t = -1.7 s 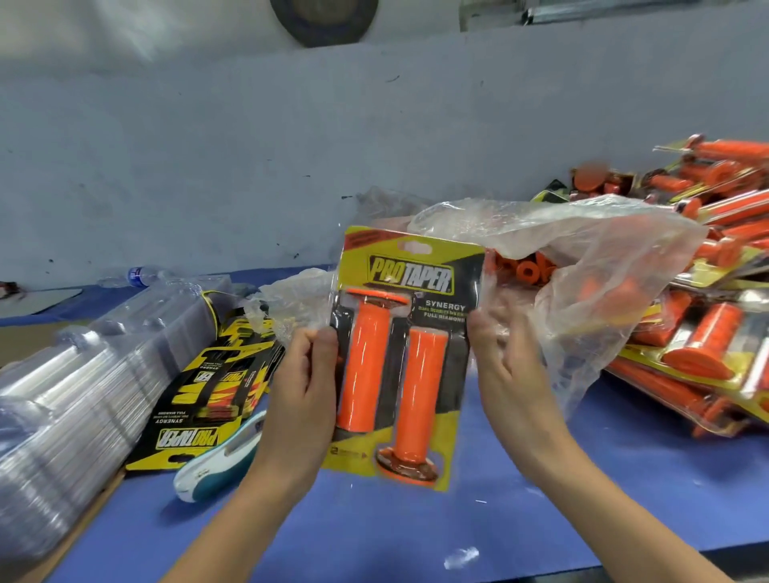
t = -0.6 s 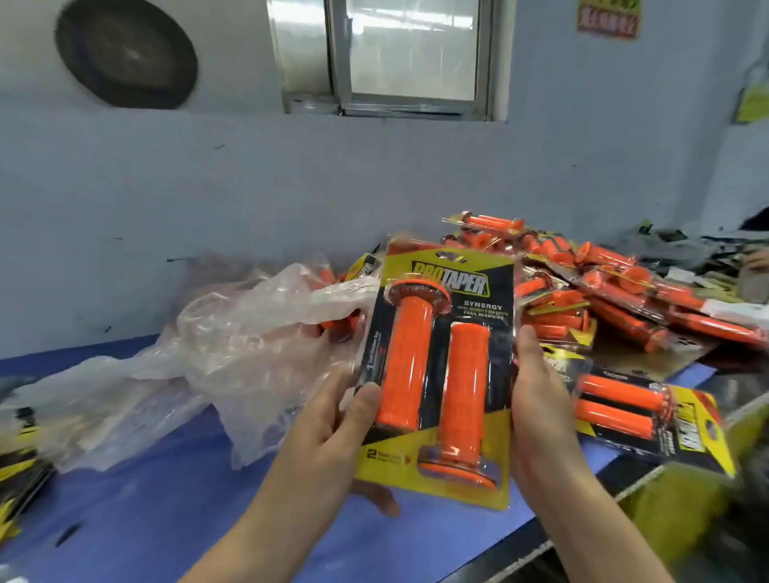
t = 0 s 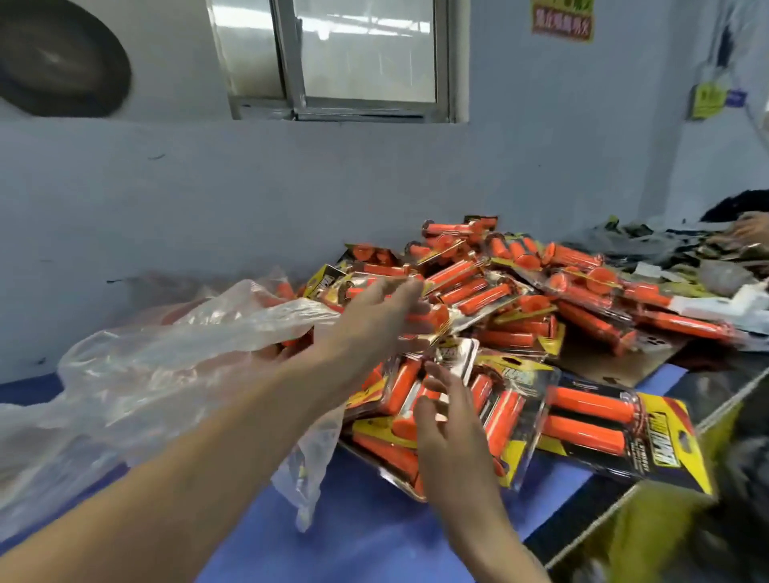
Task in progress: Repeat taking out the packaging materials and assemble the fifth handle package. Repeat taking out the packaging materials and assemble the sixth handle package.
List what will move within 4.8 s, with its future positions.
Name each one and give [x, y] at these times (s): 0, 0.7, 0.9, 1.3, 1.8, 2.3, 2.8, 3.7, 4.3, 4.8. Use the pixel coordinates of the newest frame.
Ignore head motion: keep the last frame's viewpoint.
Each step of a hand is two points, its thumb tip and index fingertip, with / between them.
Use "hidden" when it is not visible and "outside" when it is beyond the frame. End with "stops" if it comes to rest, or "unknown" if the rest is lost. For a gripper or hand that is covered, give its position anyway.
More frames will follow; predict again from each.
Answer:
clear plastic clamshell: hidden hidden hidden hidden hidden outside hidden hidden [108, 335] [257, 550]
left hand: [420, 281]/[423, 288] [200, 535]/[224, 521] [106, 556]/[140, 544] outside outside outside outside unknown
right hand: [420, 388]/[418, 358] [376, 432]/[355, 386] [376, 425]/[357, 380] [327, 471]/[327, 469] outside outside outside outside outside/[27, 411] outside/[324, 561]

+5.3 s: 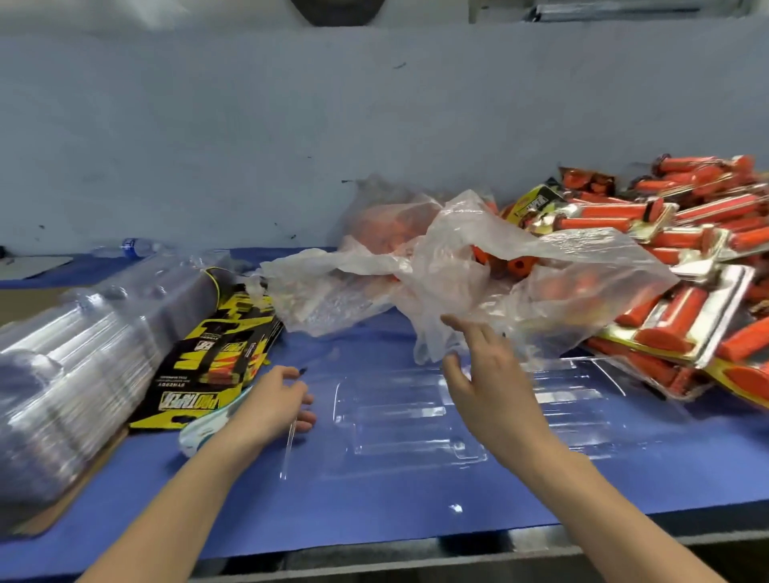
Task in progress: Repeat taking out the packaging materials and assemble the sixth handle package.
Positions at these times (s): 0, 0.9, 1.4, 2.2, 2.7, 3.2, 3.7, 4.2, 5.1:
black and yellow backing card: [207, 375] [207, 375] [207, 375] [207, 375] [207, 375] [214, 362] [220, 355] [210, 337] [392, 370]
left hand: [298, 384]/[299, 373] [332, 398]/[313, 373] [322, 359]/[310, 346] [491, 292]/[496, 303] [235, 339]/[250, 336] [185, 422]/[196, 380] [201, 414]/[242, 371] [222, 305]/[227, 315] [312, 343]/[329, 354]
right hand: [450, 352]/[442, 311] [358, 422]/[360, 382] [399, 355]/[392, 339] [494, 295]/[480, 296] [393, 311]/[387, 322] [349, 330]/[335, 336] [348, 328]/[334, 331] [347, 329]/[334, 329] [465, 334]/[452, 338]

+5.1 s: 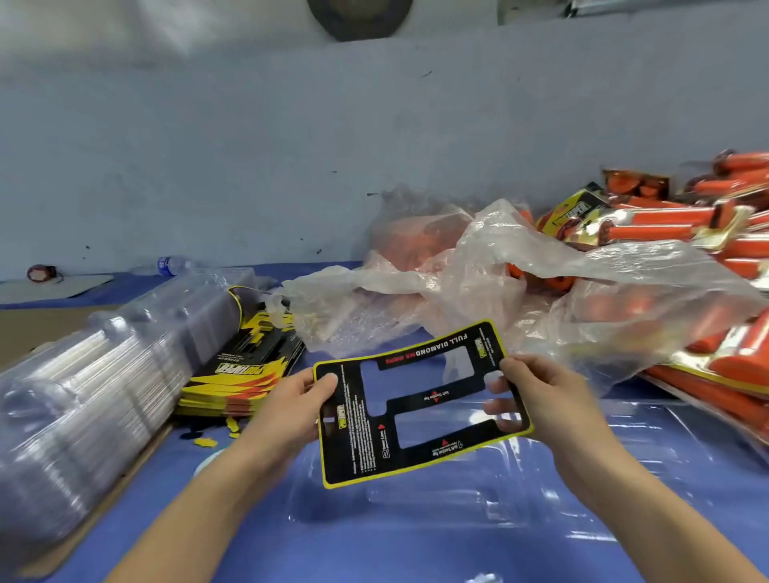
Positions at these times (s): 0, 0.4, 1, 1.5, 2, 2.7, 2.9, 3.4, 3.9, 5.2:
black and yellow backing card: [421, 403] [407, 458] [413, 467] [413, 462] [413, 462] [409, 461] [408, 460] [404, 459] [402, 458] hidden
translucent plastic bag of grips: [487, 282] [487, 282] [487, 282] [487, 282] [487, 282] [487, 282] [487, 282] [487, 282] [487, 282] [470, 278]
left hand: [332, 371]/[351, 383] [321, 398]/[314, 419] [321, 408]/[320, 387] [323, 435]/[345, 407] [331, 476]/[333, 420] [329, 442]/[339, 410] [330, 442]/[338, 410] [454, 493]/[458, 462] [506, 530]/[503, 497] [387, 318]/[384, 310]
right hand: [504, 364]/[489, 368] [509, 391]/[493, 378] [493, 405]/[476, 395] [487, 410]/[475, 407] [505, 413]/[496, 413] [498, 411]/[485, 417] [496, 411]/[480, 414] [498, 414]/[491, 420] [504, 410]/[493, 426] unknown

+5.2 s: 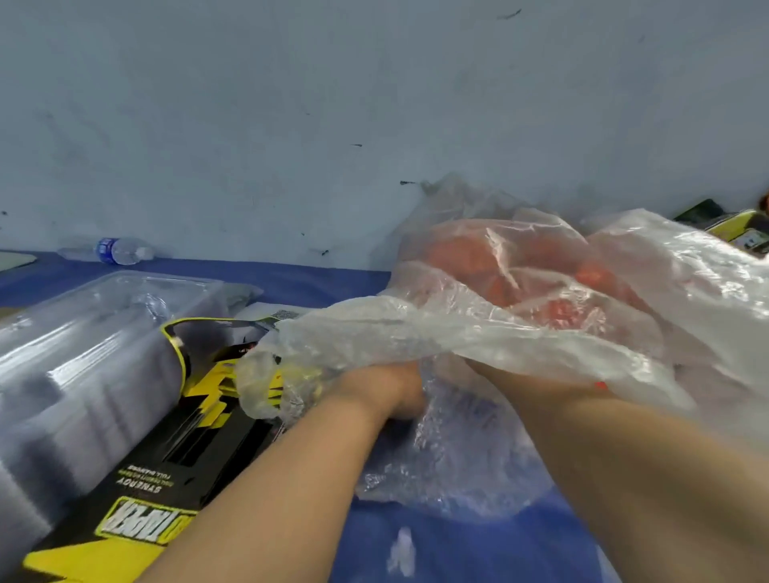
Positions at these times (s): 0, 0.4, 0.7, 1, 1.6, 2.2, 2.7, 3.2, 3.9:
orange rubber grip: hidden hidden hidden [487, 375] hidden outside outside outside outside
translucent plastic bag of grips: [565, 331] [559, 333] [577, 326] [618, 332] hidden hidden hidden hidden hidden
left hand: [439, 392]/[428, 369] [419, 393]/[409, 364] [416, 421]/[417, 395] [391, 450]/[406, 431] unknown

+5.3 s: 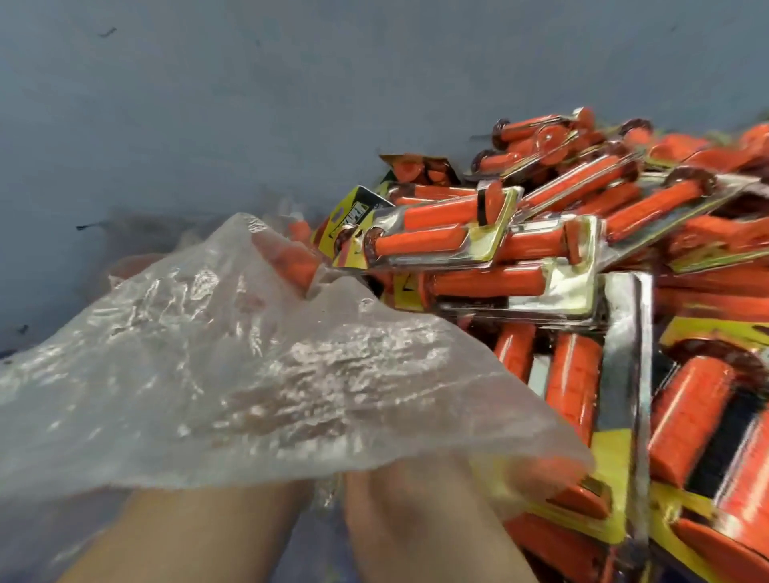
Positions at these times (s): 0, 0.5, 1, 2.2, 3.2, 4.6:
translucent plastic bag of grips: hidden hidden [16, 425] outside stops

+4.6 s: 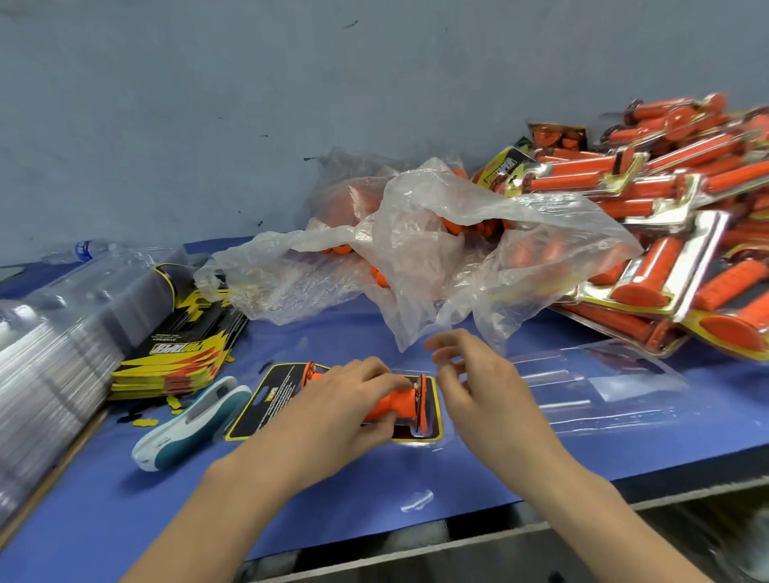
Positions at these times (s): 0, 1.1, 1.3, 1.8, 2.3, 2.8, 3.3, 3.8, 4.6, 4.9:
clear plastic clamshell: [451, 406] [448, 394] [360, 405] [352, 399] [349, 393] [386, 398] [379, 394] [362, 397] [351, 394] [392, 386]
black and yellow backing card: [330, 403] [351, 397] [354, 408] [347, 404] [347, 397] [382, 401] [377, 397] [358, 400] [350, 398] [391, 389]
orange rubber grip: [330, 379] [357, 380] [361, 385] [361, 384] [360, 375] [385, 376] [380, 375] [358, 376] [363, 376] [396, 368]
orange rubber grip: [384, 405] [369, 409] [372, 419] [373, 417] [383, 408] [410, 405] [398, 403] [377, 411] [380, 412] [419, 399]
left hand: [395, 410]/[415, 379] [229, 411]/[238, 418] [230, 422]/[234, 425] [204, 392]/[223, 386] [378, 433]/[385, 434] [316, 437]/[299, 446] [306, 439]/[292, 452] [274, 445]/[267, 450] [406, 440]/[403, 440] [326, 428]/[326, 437]
right hand: [443, 360]/[423, 347] [490, 424]/[499, 408] [454, 423]/[455, 406] [464, 442]/[426, 435] [420, 424]/[427, 436] [471, 417]/[477, 415] [431, 418]/[431, 431] [444, 434]/[454, 433] [424, 440]/[427, 442] [478, 421]/[479, 423]

